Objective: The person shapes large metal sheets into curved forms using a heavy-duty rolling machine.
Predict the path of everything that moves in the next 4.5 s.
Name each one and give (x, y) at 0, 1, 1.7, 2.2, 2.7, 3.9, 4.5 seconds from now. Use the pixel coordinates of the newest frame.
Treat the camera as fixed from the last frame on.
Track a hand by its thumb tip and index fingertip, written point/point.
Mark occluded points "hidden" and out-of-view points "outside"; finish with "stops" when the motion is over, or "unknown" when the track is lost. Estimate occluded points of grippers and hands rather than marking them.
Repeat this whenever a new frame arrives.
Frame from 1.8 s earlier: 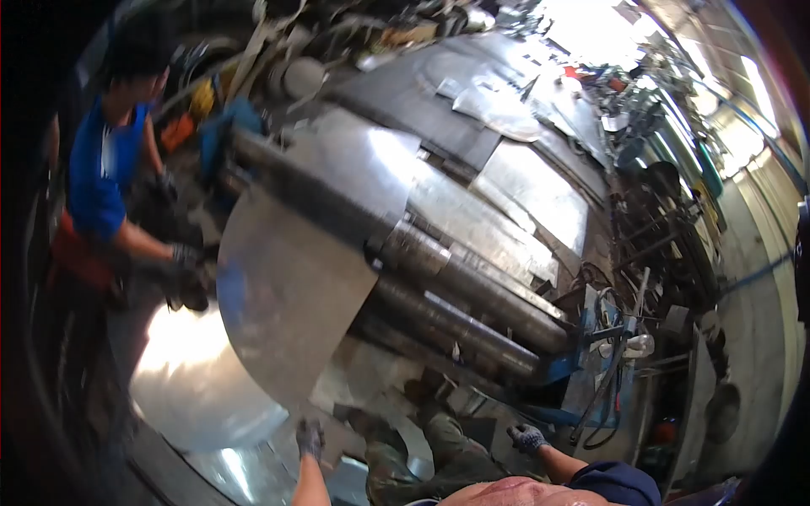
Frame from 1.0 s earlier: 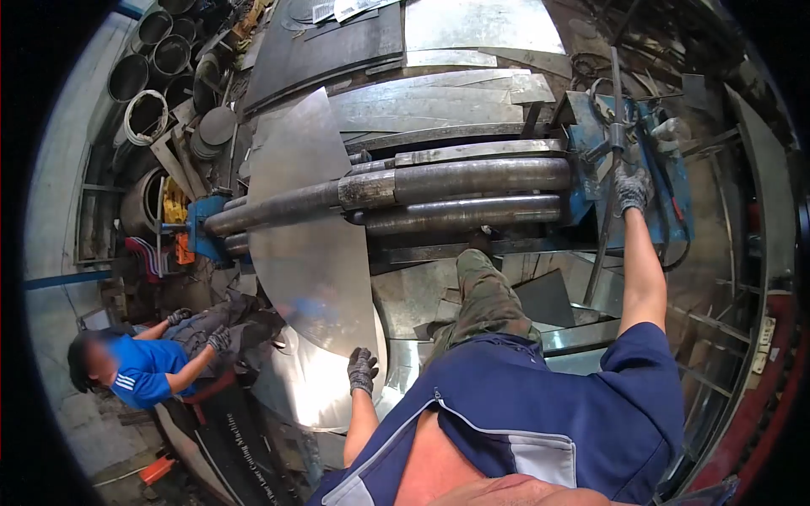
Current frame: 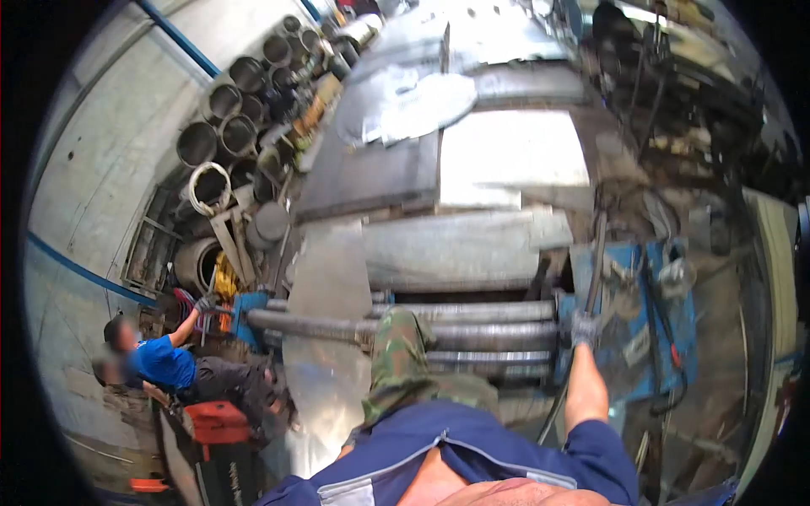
long steel crank bar: (585, 323) (587, 312) (591, 306) (593, 305) (594, 297) (614, 294) (566, 355)
left hand: (377, 422)/(375, 418) (409, 288)/(412, 281) (424, 178)/(424, 181) (422, 185)/(422, 187) (516, 152)/(517, 153) (703, 196)/(714, 198) (718, 247)/(726, 249)
right hand: (577, 308)/(590, 315) (585, 321)/(595, 332) (589, 316)/(601, 339) (588, 315)/(600, 337) (590, 285)/(603, 296) (621, 274)/(627, 286) (595, 420)/(595, 432)

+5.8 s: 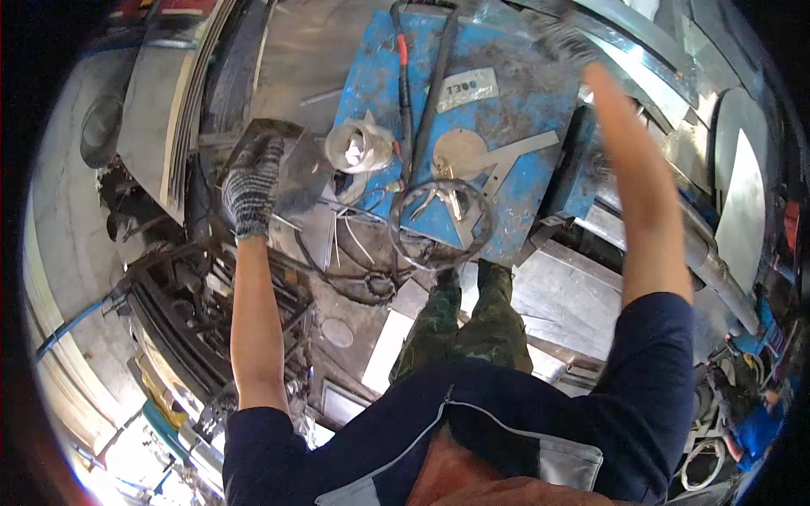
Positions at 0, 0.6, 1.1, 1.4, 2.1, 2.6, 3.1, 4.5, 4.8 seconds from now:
long steel crank bar: hidden (645, 153) (582, 167) (648, 179) (640, 170) (607, 144) (612, 173) (620, 178) (638, 176)
left hand: (276, 143)/(265, 138) (275, 144)/(262, 131) (275, 143)/(260, 133) (268, 144)/(257, 136) (271, 149)/(258, 134) (249, 163)/(245, 147) (251, 156)/(242, 147) (257, 154)/(252, 146) (262, 148)/(254, 137)
right hand: (521, 35)/(526, 16) (656, 243)/(673, 232) (459, 180)/(464, 139) (577, 25)/(576, 4) (576, 298)/(601, 288) (477, 92)/(491, 65) (671, 118)/(686, 113) (657, 73)/(666, 69) (643, 281)/(651, 275)

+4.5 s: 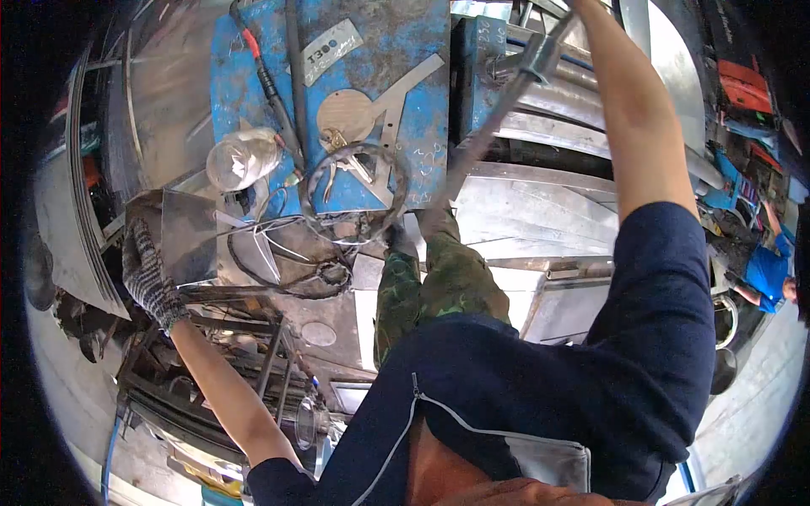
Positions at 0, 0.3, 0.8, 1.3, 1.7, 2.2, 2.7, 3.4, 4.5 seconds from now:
long steel crank bar: (525, 76) (545, 67) (506, 68) (528, 63) (542, 61) (490, 59) (546, 77) (505, 59) (505, 66)
right hand: outside (591, 177)/(597, 167) (364, 143)/(359, 118) unknown

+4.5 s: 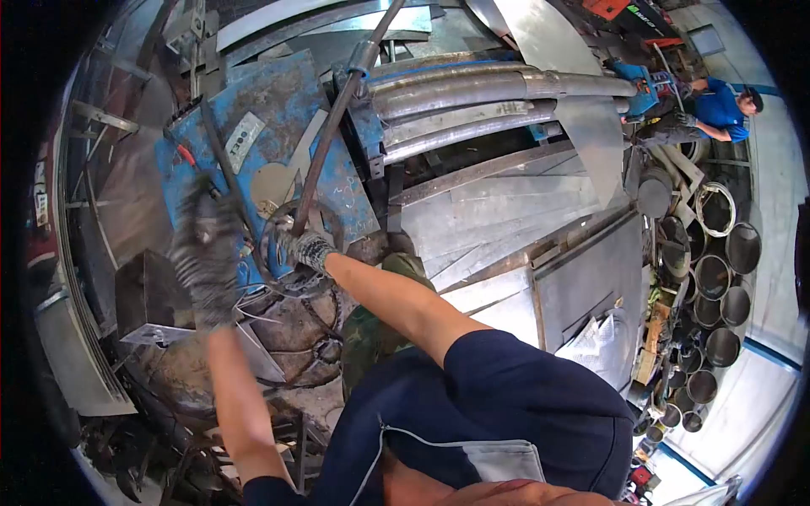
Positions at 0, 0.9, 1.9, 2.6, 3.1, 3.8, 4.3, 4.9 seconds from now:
long steel crank bar: (352, 82) (359, 66) (361, 58) (362, 53) (403, 70) (366, 118) (385, 136) (363, 67)
left hand: (227, 209)/(200, 186) (291, 154)/(283, 138) (379, 51)/(360, 31) (377, 54)/(360, 45) (381, 46)/(372, 42) (284, 272)/(271, 266) (168, 342)/(158, 339) unknown
right hand: (283, 237)/(290, 240) (392, 4)/(409, 10) (315, 158)/(314, 166) outside (449, 71)/(458, 88) (382, 180)/(385, 188) (373, 179)/(385, 186) (383, 175)/(398, 182)

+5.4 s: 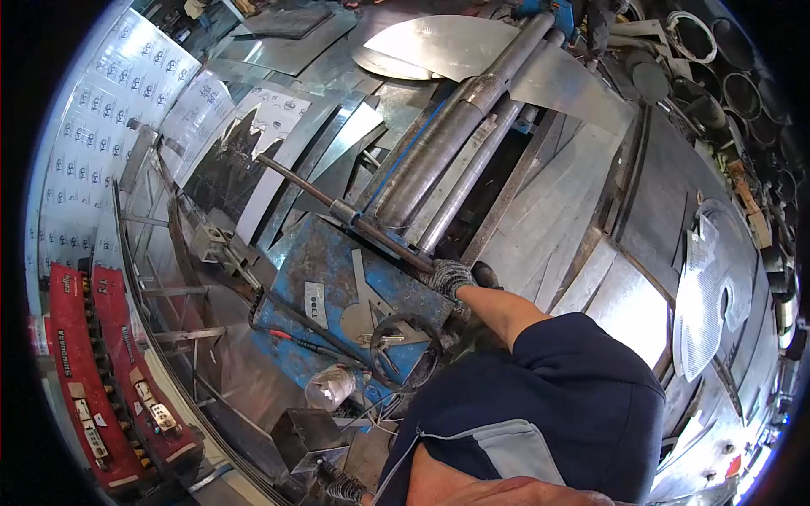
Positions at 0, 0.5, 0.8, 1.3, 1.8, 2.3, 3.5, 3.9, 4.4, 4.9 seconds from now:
half-round steel sheet: (504, 66) (504, 66) (504, 66) (504, 66) (504, 66) (504, 66) (504, 66) (504, 66) (504, 66) (529, 71)
long steel crank bar: (348, 216) (347, 214) (347, 214) (347, 214) (347, 213) (349, 216) (395, 256) (413, 251) hidden hidden
right hand: (419, 277)/(435, 271) (420, 277)/(435, 269) (420, 278)/(434, 269) (419, 276)/(434, 268) (419, 277)/(433, 270) (419, 277)/(431, 268) (639, 271)/(634, 284) (646, 197)/(643, 210) (655, 139)/(651, 149) (626, 115)/(628, 122)

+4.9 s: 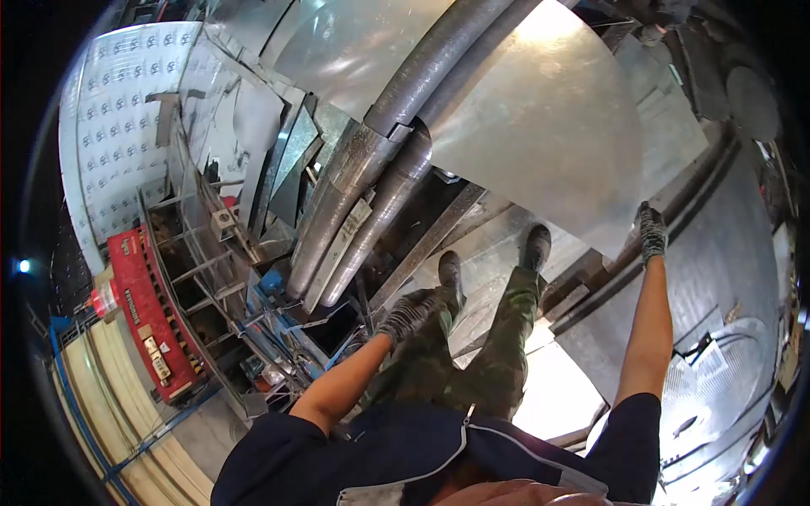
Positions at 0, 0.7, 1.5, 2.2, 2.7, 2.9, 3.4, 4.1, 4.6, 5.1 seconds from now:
half-round steel sheet: (462, 82) (471, 107) (473, 110) (483, 101) (470, 96) (464, 90) (464, 79) (476, 75) (465, 77) (459, 78)
left hand: (434, 296)/(434, 295) (377, 132)/(360, 118) (386, 128)/(370, 110) (384, 126)/(369, 108) (387, 125)/(371, 107) (385, 125)/(367, 106) (379, 126)/(359, 115) (380, 123)/(360, 109) (379, 122)/(360, 109) (358, 112)/(350, 116)
right hand: (641, 205)/(645, 210) (639, 176)/(642, 188) (645, 185)/(651, 196) (644, 177)/(652, 166) (657, 181)/(659, 178) (654, 182)/(658, 182) (581, 121)/(586, 116) (404, 30)/(425, 21) (404, 40)/(420, 30) (403, 41)/(418, 32)

